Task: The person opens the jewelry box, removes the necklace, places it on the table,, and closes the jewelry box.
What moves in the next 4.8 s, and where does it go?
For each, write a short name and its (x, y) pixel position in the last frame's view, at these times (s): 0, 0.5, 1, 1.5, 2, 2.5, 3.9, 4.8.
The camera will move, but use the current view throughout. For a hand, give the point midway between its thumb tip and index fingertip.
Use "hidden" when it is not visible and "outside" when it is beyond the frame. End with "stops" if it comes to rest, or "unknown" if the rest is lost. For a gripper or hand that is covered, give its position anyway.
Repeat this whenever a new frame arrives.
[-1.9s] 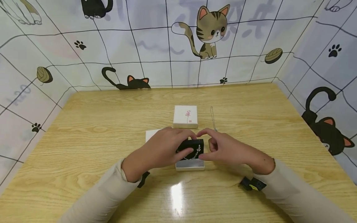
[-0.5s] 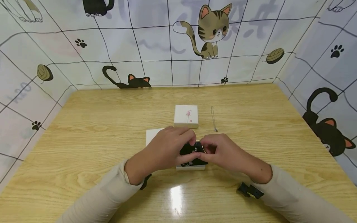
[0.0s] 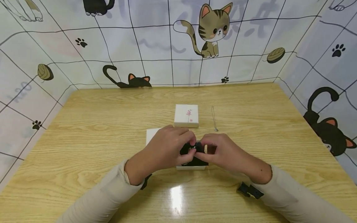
black foam insert: (194, 154) (194, 155) (194, 155) (194, 154) (194, 151) (194, 146) (194, 141) (197, 142)
silver beaded chain necklace: (191, 154) (188, 157) (188, 155) (187, 154) (188, 151) (187, 145) (186, 136) (188, 139)
left hand: (194, 147) (193, 147) (194, 145) (193, 144) (194, 141) (188, 133) stops
right hand: (199, 156) (199, 157) (199, 157) (201, 156) (198, 152) (198, 145) (201, 141) (199, 141)

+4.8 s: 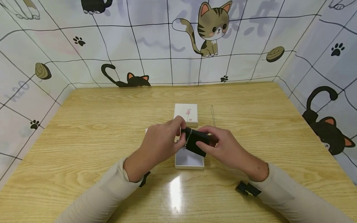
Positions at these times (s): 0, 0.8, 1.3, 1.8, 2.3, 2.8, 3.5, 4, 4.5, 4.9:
silver beaded chain necklace: (187, 139) (187, 140) (188, 142) (187, 142) (187, 143) (185, 146) (181, 149) stops

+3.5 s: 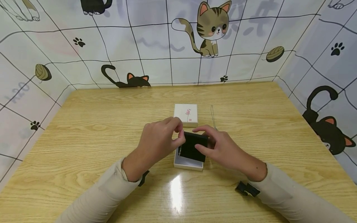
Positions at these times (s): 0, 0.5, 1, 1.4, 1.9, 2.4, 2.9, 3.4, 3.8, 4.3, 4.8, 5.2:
silver beaded chain necklace: (180, 149) (179, 150) (180, 150) (179, 151) (182, 149) (183, 149) (185, 148) (187, 147) (192, 146) (204, 155) (224, 154) (235, 144)
left hand: (181, 131) (181, 131) (180, 131) (180, 131) (180, 133) (183, 134) (186, 137) (183, 137) (185, 138) (199, 152) stops
right hand: (197, 141) (199, 138) (201, 136) (201, 136) (200, 136) (203, 135) (193, 144) (189, 144) (201, 140) (211, 145) (224, 143) (233, 133)

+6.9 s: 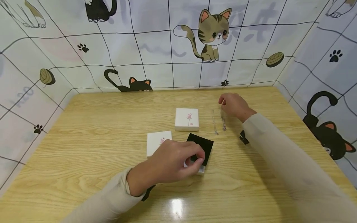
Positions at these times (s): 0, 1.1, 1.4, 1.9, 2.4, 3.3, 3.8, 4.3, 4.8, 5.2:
black foam insert: (199, 149) (199, 149) (199, 150) (198, 151) (198, 151) (196, 156) (193, 153) (192, 157) stops
left hand: (203, 161) (202, 155) (201, 153) (198, 153) (197, 155) (199, 160) (196, 157) (196, 160) stops
right hand: (224, 105) (220, 106) (217, 112) (212, 138) (209, 143) (206, 145) (211, 143) (208, 142) (207, 146) (206, 147)

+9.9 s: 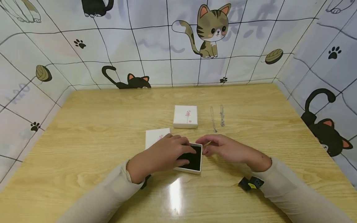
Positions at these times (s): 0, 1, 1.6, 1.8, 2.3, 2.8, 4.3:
white box lid with pink flower print: (158, 141) (159, 142) (162, 143) (173, 149) (188, 156) (189, 159) (187, 160)
left hand: (193, 158) (166, 144) (169, 144) (179, 150) (195, 157) (196, 159) (195, 164)
right hand: (203, 145) (204, 146) (205, 141) (206, 139) (208, 137) (206, 138) (204, 141)

